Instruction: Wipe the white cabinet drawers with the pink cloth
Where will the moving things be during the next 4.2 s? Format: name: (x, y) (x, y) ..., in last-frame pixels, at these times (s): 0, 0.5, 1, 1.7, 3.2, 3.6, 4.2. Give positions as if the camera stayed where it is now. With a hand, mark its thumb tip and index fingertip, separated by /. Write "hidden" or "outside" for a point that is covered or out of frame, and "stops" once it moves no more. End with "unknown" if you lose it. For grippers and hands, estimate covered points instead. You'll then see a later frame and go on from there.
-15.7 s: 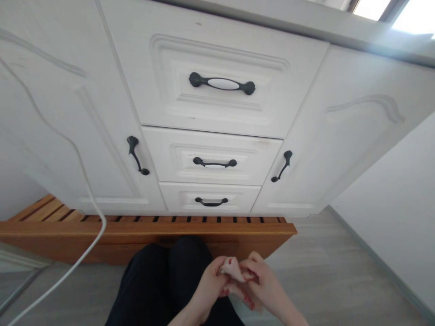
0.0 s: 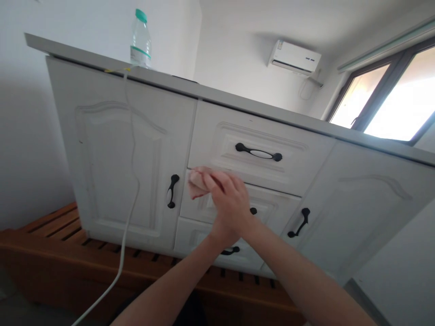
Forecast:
pink cloth with red print: (200, 182) (242, 187) (264, 196) (191, 189) hidden (224, 209) (264, 222)
left hand: (243, 216)/(242, 205) (240, 220)/(245, 213) (238, 237)/(246, 223) (199, 306)/(201, 306) (199, 304)/(201, 307) (197, 305)/(200, 308) (200, 309)/(203, 310)
right hand: (217, 188)/(205, 173) (244, 198)/(234, 190) (270, 203)/(260, 192) (200, 199)/(185, 197) unknown

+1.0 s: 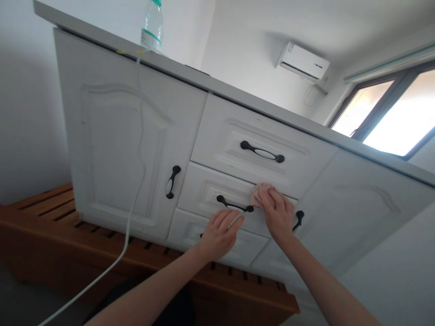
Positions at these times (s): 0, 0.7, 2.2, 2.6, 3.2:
pink cloth with red print: (263, 195) (192, 181) hidden (222, 204) (259, 220)
left hand: (233, 232)/(243, 219) (188, 295)/(189, 295) (188, 292)/(190, 296) (186, 294)/(188, 296) (189, 298)/(191, 299)
right hand: (267, 202)/(260, 190) (199, 192)/(186, 188) unknown

